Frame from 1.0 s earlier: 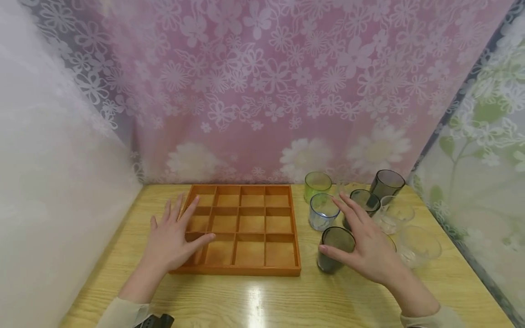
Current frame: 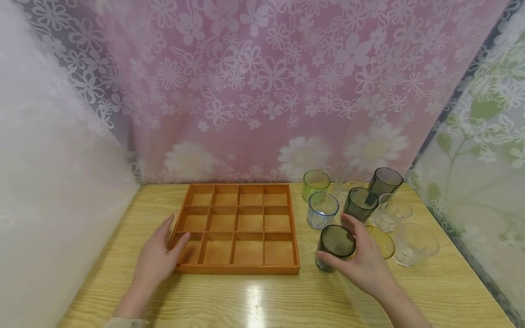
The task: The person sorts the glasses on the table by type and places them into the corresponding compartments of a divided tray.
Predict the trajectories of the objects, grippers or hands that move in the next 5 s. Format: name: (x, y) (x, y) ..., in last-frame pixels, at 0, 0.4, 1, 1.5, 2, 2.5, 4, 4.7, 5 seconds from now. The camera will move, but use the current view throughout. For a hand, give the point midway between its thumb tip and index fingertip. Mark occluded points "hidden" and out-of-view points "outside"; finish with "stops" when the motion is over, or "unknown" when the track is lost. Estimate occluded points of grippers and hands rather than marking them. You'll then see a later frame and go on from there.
dark smoky gray glass: (335, 247) (333, 247) (334, 247) (333, 247) (328, 234) (308, 214) (248, 181) (226, 180) (225, 183)
left hand: (187, 222) (182, 227) (181, 232) stops
right hand: (335, 232) (334, 235) (331, 240) (328, 240) (323, 226) (303, 209) (244, 174) (224, 172) (224, 176)

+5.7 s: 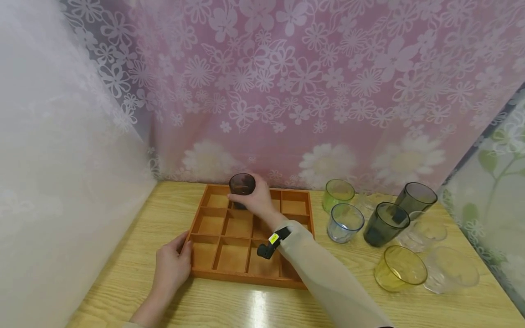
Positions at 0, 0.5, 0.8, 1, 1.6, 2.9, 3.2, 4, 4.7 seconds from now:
right hand: (242, 185) (249, 186) (258, 186) (262, 187) (290, 194) (365, 222) (377, 231) (409, 253) (411, 259)

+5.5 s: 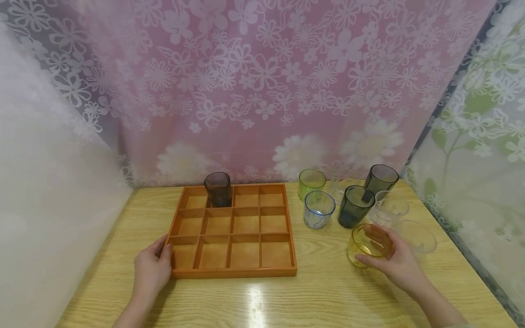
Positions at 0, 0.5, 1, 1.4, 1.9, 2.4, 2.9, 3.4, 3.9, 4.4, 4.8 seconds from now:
yellow glass: (369, 246) (358, 236) (328, 227) (302, 219) (267, 211) (239, 205) (220, 206) (214, 212) (214, 215) stops
right hand: (368, 239) (357, 230) (328, 222) (302, 216) (266, 209) (238, 203) (222, 204) (215, 208) (216, 213) (219, 214) (223, 212)

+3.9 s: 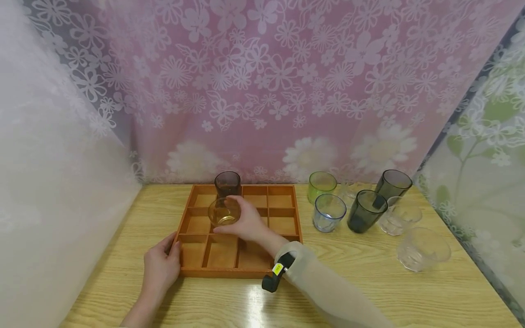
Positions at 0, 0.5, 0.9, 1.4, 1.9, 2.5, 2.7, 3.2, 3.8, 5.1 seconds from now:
right hand: (226, 212) (229, 214) (234, 212) (246, 212) (268, 208) (307, 209) (323, 209) (371, 209) (419, 219) (425, 241)

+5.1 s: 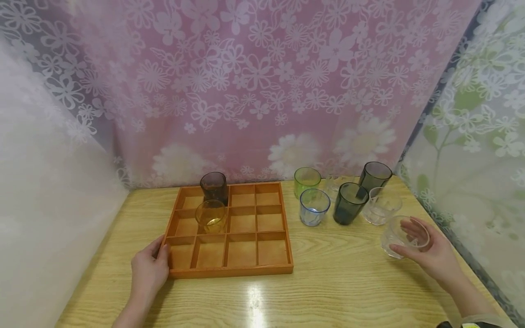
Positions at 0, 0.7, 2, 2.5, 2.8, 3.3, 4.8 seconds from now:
wide clear glass: (405, 237) (410, 232) (313, 221) (276, 224) (254, 225) (223, 231) (206, 246)
right hand: (405, 229) (408, 225) (310, 221) (273, 224) (251, 225) (221, 233) (205, 247)

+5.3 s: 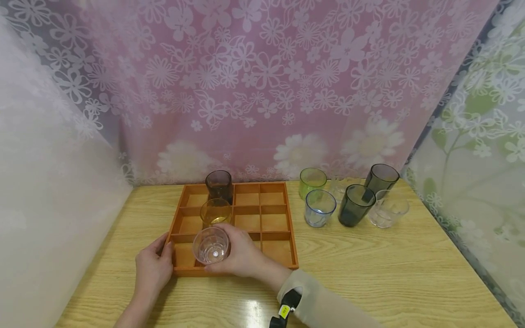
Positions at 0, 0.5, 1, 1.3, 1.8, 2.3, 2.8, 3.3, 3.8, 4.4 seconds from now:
right hand: (214, 247) (218, 244) (225, 243) (237, 238) (265, 226) (288, 218) (308, 215) (324, 210) (328, 204) (324, 200)

